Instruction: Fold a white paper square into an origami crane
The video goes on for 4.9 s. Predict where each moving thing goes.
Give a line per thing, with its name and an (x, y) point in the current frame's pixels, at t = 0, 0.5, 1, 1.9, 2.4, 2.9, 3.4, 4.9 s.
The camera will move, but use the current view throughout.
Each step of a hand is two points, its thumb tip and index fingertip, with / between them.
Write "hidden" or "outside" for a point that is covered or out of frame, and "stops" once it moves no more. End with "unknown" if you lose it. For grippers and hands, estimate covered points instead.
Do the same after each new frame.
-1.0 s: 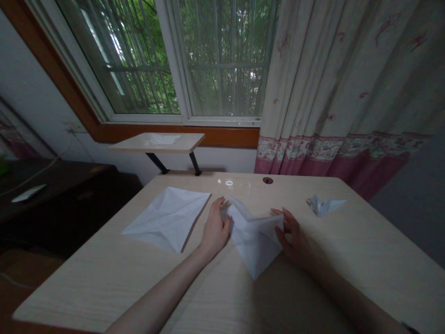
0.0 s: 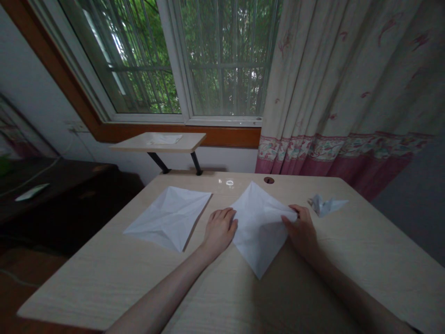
white paper square: (260, 225) (260, 229) (259, 231) (258, 229) (258, 228) (258, 231) (256, 231) (258, 245)
left hand: (235, 220)/(237, 213) (233, 219)/(235, 214) (233, 220)/(235, 212) (232, 220)/(234, 205) (232, 220)/(236, 209) (228, 213)/(230, 211) (230, 213)/(234, 211) (244, 225)/(247, 224)
right hand: (284, 213)/(288, 206) (283, 215)/(283, 214) (283, 218)/(284, 218) (285, 217)/(281, 213) (286, 216)/(283, 216) (286, 214)/(285, 217) (285, 214)/(285, 216) (279, 227)/(276, 226)

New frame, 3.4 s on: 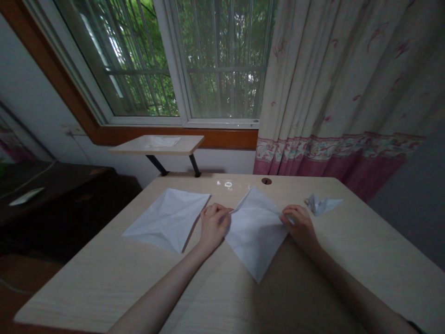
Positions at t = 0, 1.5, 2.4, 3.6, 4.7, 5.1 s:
white paper square: (254, 231) (256, 245) (256, 248) (255, 248) (247, 237) (248, 238)
left hand: (228, 214)/(233, 212) (242, 226)/(245, 225) (253, 247)/(252, 230) (253, 249)/(257, 230) (247, 237)/(254, 223) (248, 238)/(253, 224)
right hand: (282, 214)/(283, 216) (277, 227)/(273, 226) (269, 234)/(264, 232) (268, 238)/(261, 234) (281, 220)/(278, 217) (286, 222)/(279, 212)

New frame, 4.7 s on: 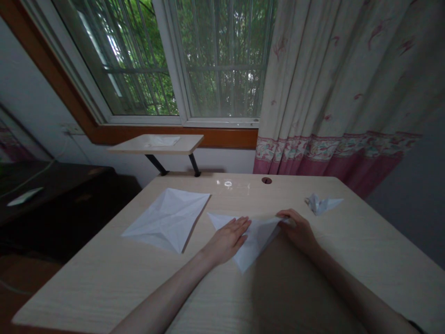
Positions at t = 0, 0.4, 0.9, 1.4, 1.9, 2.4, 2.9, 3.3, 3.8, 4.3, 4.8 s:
left hand: (247, 237)/(254, 223) (248, 237)/(253, 224) (249, 240)/(252, 225) (249, 240)/(252, 224) (253, 249)/(254, 226) (254, 249)/(254, 225) (255, 248)/(253, 224) (255, 250)/(250, 222) (255, 251)/(250, 221) (254, 257)/(249, 221) (254, 256)/(250, 221)
right hand: (281, 219)/(279, 216) (286, 221)/(279, 212) (273, 235)/(259, 226) (264, 242)/(256, 226) (268, 239)/(259, 222) (272, 238)/(256, 227) (263, 245)/(255, 224) (262, 246)/(254, 225) (262, 247)/(255, 225) (261, 249)/(257, 221) (261, 251)/(257, 222)

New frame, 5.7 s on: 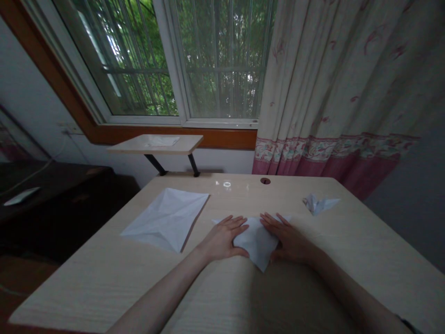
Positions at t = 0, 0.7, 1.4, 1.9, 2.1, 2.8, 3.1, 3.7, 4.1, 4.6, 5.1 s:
white paper square: (257, 238) (259, 238) (259, 246) (258, 238) (259, 234) (256, 234) (256, 234) (255, 230) (253, 231) stops
left hand: (250, 261)/(251, 227) (248, 240)/(249, 237) (238, 229)/(242, 220) (234, 226)/(243, 218) (235, 225)/(244, 215) (247, 241)/(250, 220) (249, 244)/(249, 222) (246, 236)/(243, 220) (248, 243)/(246, 221) (249, 250)/(246, 221) (250, 251)/(248, 222)
right hand: (269, 263)/(259, 221) (268, 259)/(258, 223) (277, 228)/(273, 208) (279, 223)/(273, 214) (277, 222)/(270, 211) (271, 226)/(269, 215) (276, 220)/(272, 210) (282, 215)/(288, 214) (285, 214)/(288, 216) (286, 214)/(292, 198) (280, 230)/(289, 200)

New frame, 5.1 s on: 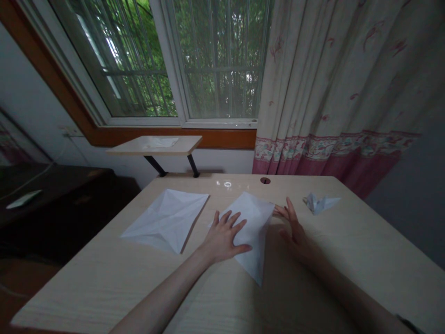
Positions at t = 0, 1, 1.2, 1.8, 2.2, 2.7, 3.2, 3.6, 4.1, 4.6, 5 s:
white paper square: (251, 232) (250, 241) (248, 242) (247, 244) (245, 245) (247, 243) (250, 236) (252, 237) stops
left hand: (251, 252)/(248, 222) (229, 214)/(234, 209) (225, 210)/(230, 207) (232, 215)/(237, 211) (230, 218)/(239, 214) (235, 228)/(246, 226) (240, 232)/(249, 232) (245, 242)/(255, 233) (243, 239)/(255, 232) (245, 238)/(251, 224) (250, 240)/(251, 223)
right hand: (280, 230)/(289, 200) (273, 246)/(267, 215) (269, 244)/(258, 226) (259, 252)/(248, 238) (258, 260)/(247, 243) (262, 255)/(249, 240) (282, 241)/(256, 231) (277, 239)/(256, 227) (271, 240)/(255, 229) (264, 243)/(253, 227) (262, 245)/(254, 226)

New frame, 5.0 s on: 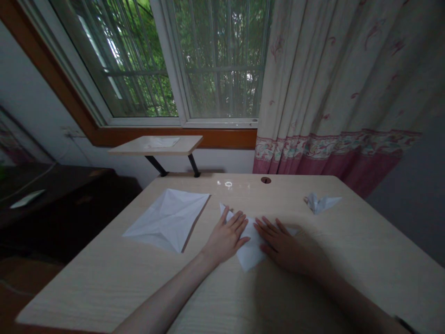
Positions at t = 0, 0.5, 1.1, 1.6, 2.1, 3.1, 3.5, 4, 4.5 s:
white paper square: (252, 238) (257, 237) (264, 237) stops
left hand: (250, 239)/(251, 223) (250, 238)/(251, 224) (234, 221)/(239, 209) (233, 219)/(234, 214) (228, 214)/(233, 211) (248, 241)/(257, 227) (247, 241)/(257, 224) (255, 245)/(259, 225) (255, 247)/(258, 225)
right hand: (263, 244)/(254, 226) (271, 240)/(257, 225) (271, 233)/(262, 226) (271, 230)/(263, 226) (272, 231)/(263, 226) (266, 238)/(257, 223) (266, 239)/(258, 220) (266, 239)/(260, 221) (265, 240)/(263, 218)

